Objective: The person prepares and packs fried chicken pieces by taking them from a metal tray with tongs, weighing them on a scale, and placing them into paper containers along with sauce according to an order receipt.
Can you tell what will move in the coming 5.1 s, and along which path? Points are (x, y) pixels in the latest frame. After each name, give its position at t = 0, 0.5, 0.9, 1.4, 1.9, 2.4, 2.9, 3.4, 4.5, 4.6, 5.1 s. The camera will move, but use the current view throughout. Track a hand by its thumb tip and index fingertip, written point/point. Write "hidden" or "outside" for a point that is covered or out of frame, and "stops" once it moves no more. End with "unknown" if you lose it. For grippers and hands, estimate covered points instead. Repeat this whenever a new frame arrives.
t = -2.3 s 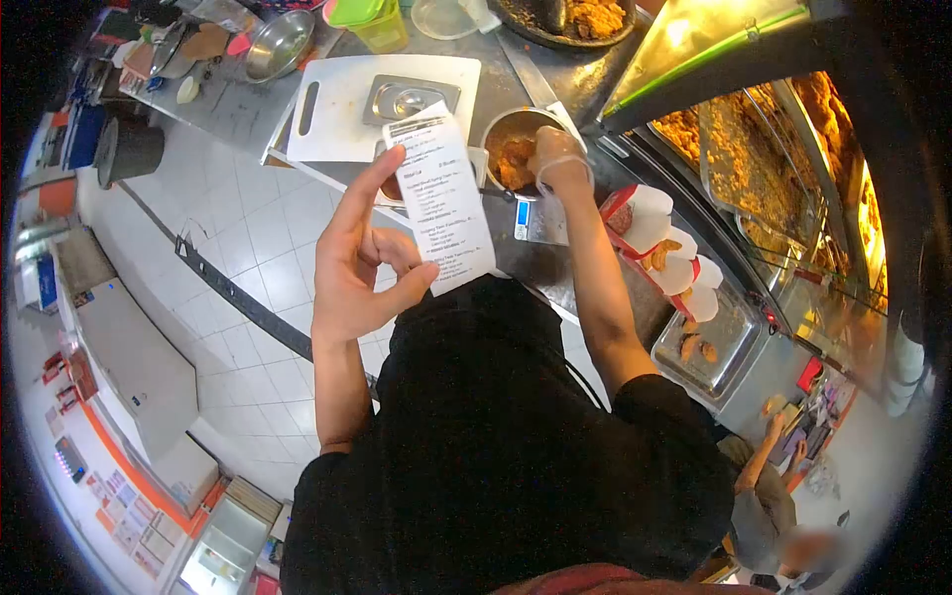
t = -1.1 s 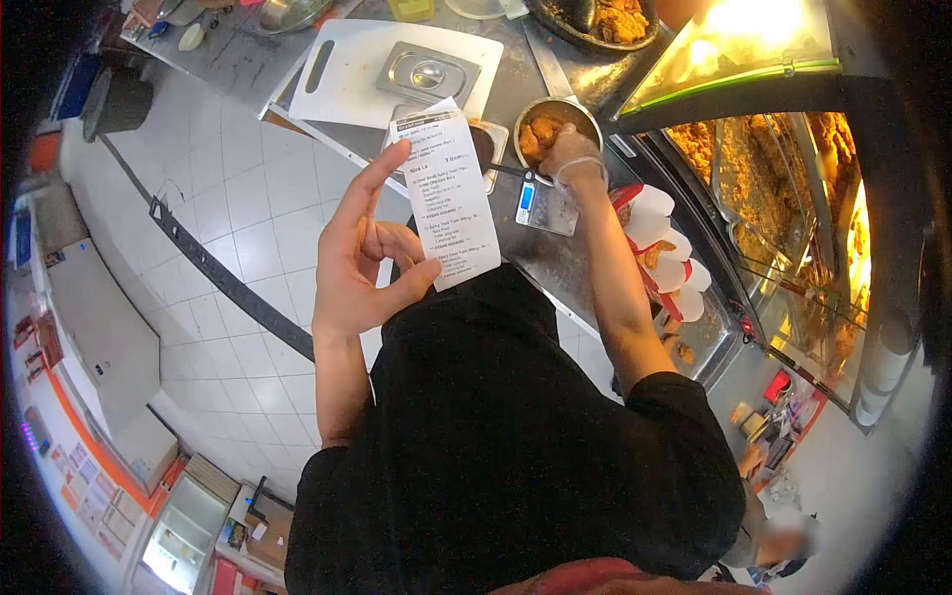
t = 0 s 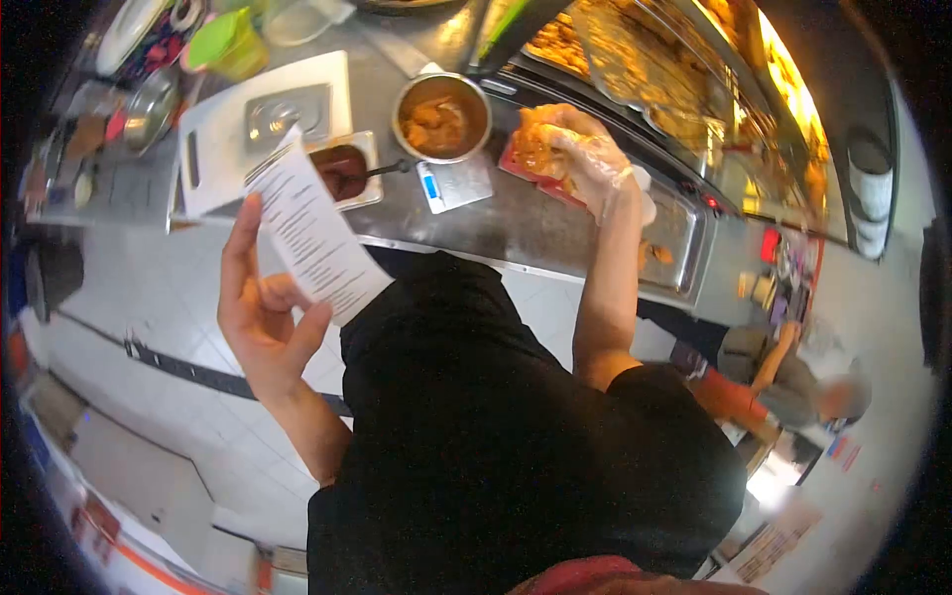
white paper order receipt: (312, 231) (351, 205) (335, 210) (284, 248) (293, 244) (303, 245) (310, 236) (318, 234) (323, 217) stops
sauced fried chicken piece: (537, 137) (588, 174) (582, 176) (573, 178) stops
sauced fried chicken piece: (431, 125) (431, 125) (431, 125) (423, 130) (426, 127) (423, 124) (491, 112) (537, 147) (511, 169) stops
left hand: (325, 301)/(252, 207) (350, 280)/(289, 170) (334, 281)/(273, 184) (299, 312)/(226, 236) (306, 311)/(237, 228) (314, 314)/(246, 228) (317, 307)/(252, 219) (321, 308)/(259, 212) (336, 286)/(271, 190) (337, 285)/(274, 189) (330, 282)/(273, 191)
right hand: (545, 137)/(540, 123) (603, 173)/(609, 162) (506, 119)/(502, 108) (429, 119)/(428, 103) (435, 134)/(447, 118) (432, 138)/(442, 116) (499, 131)/(507, 113) (548, 143)/(556, 133) (408, 130)/(426, 119) stops

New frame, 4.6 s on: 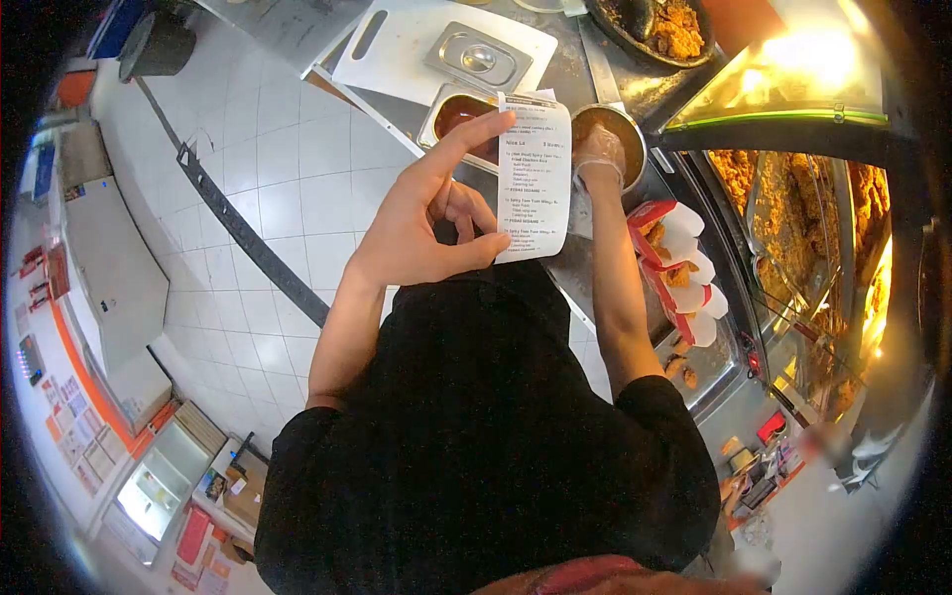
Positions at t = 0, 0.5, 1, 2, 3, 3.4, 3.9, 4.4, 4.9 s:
left hand: (498, 236)/(506, 119) (493, 229)/(499, 120) (488, 239)/(501, 130) (486, 239)/(494, 126) (486, 247)/(495, 131) (485, 250)/(499, 135) stops

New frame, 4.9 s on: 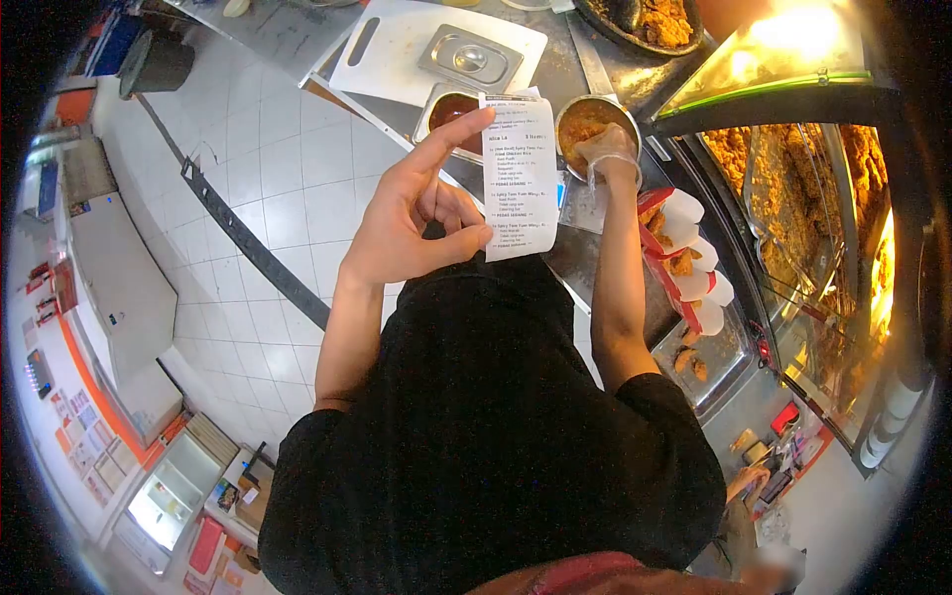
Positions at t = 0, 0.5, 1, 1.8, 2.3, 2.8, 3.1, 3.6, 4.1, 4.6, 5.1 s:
white paper order receipt: (519, 176) (509, 176) (508, 173) (504, 165) (562, 45) (647, 25) (614, 14) outside outside (589, 20) (561, 182)
sauced fried chicken piece: hidden (584, 143) (684, 199) (671, 222) (663, 217) stops
left hand: (478, 235)/(483, 123) (474, 227)/(469, 118) (472, 225)/(465, 117) (472, 216)/(466, 115) (601, 179)/(578, 73) (635, 101)/(657, 49) (610, 90)/(618, 28) (651, 17)/outside outside (565, 49)/outside (508, 237)/(542, 120)

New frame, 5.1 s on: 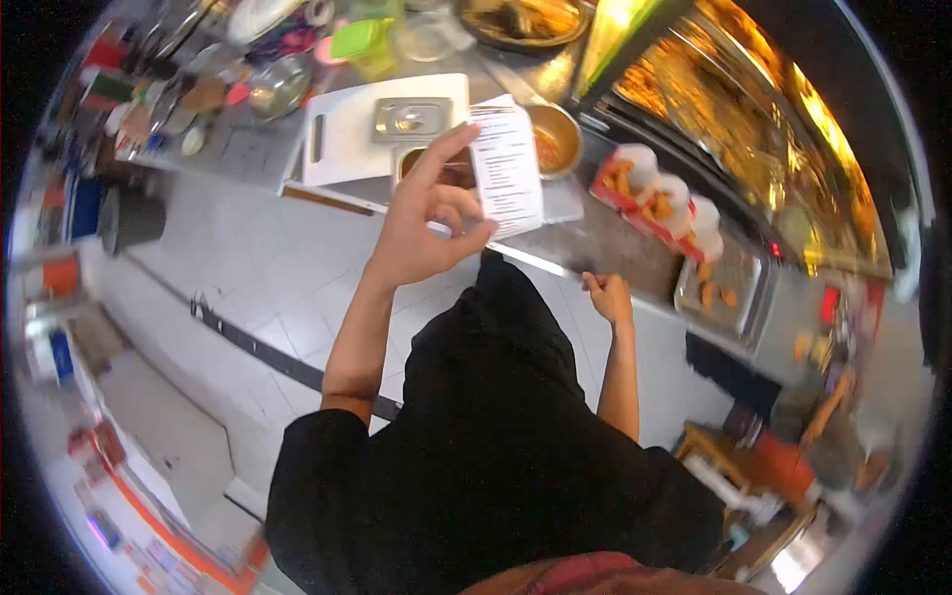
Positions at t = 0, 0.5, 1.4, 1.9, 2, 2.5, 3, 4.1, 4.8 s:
white paper order receipt: (506, 168) (549, 330) hidden hidden hidden hidden (807, 307) (677, 342) (596, 343)
red and white paper box: (625, 176) (625, 176) (622, 162) (700, 200) (727, 219) (807, 289) (817, 286) (808, 290) (808, 290)
red and white paper box: (663, 205) (663, 205) (657, 203) (725, 255) (744, 273) (803, 329) (814, 317) stops
red and white paper box: (699, 232) (699, 232) (699, 230) (751, 277) (770, 295) (799, 335) (814, 346) stops
rectangular steel tray: (721, 286) (721, 286) (721, 286) (721, 286) (721, 286) (721, 286) (721, 286) (711, 273) (668, 245)
sauced fried chicken piece: (659, 205) (659, 205) (658, 207) (730, 255) (749, 274) (804, 327) (814, 316) hidden hidden
fried chicken wing: hidden (715, 282) hidden hidden hidden hidden hidden (685, 249) (636, 212)
fried chicken wing: (708, 293) (708, 293) (708, 293) hidden hidden hidden hidden (667, 268) (625, 237)
fried chicken wing: (729, 296) (729, 296) (729, 296) hidden hidden hidden hidden (702, 281) (660, 252)
left hand: (488, 225)/(473, 132) (563, 311)/(560, 294) (650, 188)/(637, 176) (732, 238)/(716, 225) (755, 257)/(740, 243) (811, 315)/(809, 308) (823, 309)/(820, 299) (678, 343)/(676, 332) (597, 343)/(592, 328)
right hand: (582, 282)/(589, 278) (700, 305)/(697, 307) (705, 249)/(701, 255) (757, 295)/(753, 299) (773, 314)/(770, 316) (796, 350)/(788, 355) (811, 348)/(800, 344) (748, 301)/(747, 301) (713, 279)/(710, 280)

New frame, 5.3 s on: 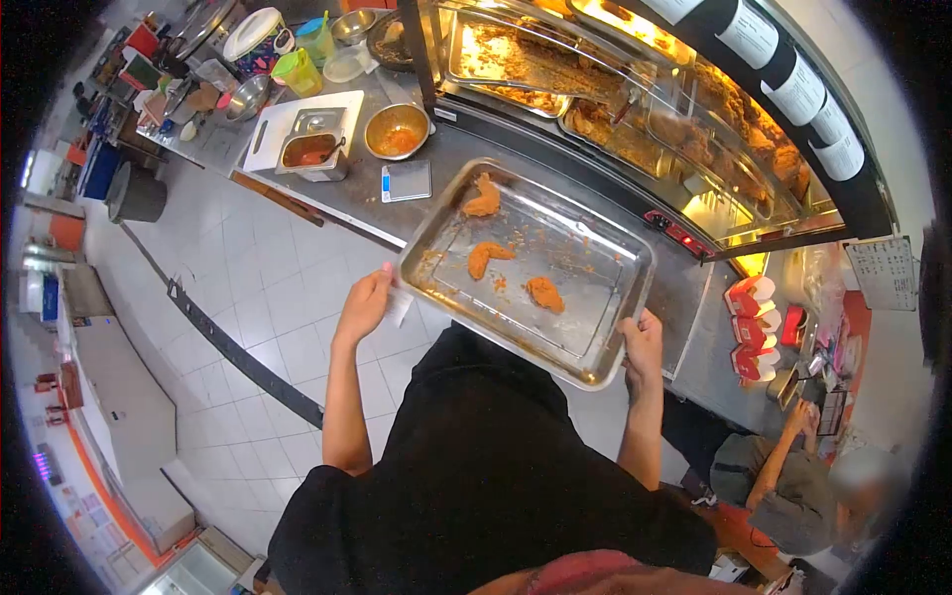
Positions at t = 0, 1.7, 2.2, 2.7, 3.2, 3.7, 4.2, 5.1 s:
white paper order receipt: (397, 305) hidden hidden hidden (350, 123) (406, 317) (491, 236) (388, 259)
rectangular steel tray: (525, 272) hidden hidden (536, 53) (484, 128) (499, 269) (566, 237) (535, 248)
fried chicken wing: (544, 295) hidden hidden (593, 203) stops

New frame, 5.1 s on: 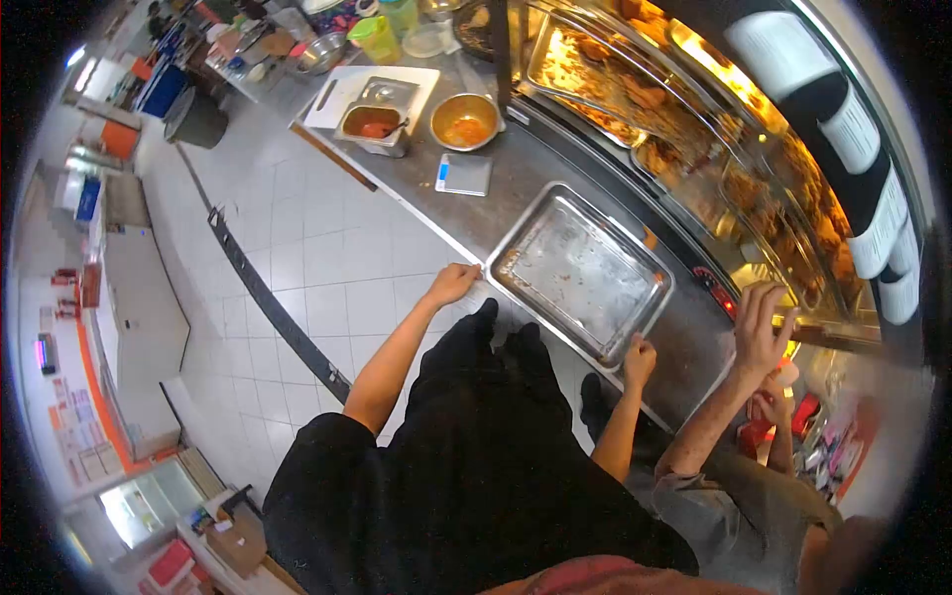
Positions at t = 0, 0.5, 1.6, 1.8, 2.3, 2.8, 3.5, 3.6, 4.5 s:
white paper order receipt: (429, 251) (386, 250) (321, 283) (325, 282) hidden hidden (217, 214) (183, 161) hidden
left hand: (478, 267)/(474, 279) (381, 250)/(381, 242) (317, 287)/(316, 282) (321, 282)/(320, 280) (313, 324)/(311, 329) (278, 284)/(279, 291) (217, 209)/(218, 213) (185, 161)/(184, 160) (190, 165)/(194, 163)
right hand: (636, 334)/(634, 348) (497, 198)/(506, 199) outside outside (251, 34)/(253, 34) (225, 46)/(229, 43) (211, 81)/(213, 80) (201, 97)/(205, 96) (276, 147)/(282, 153)

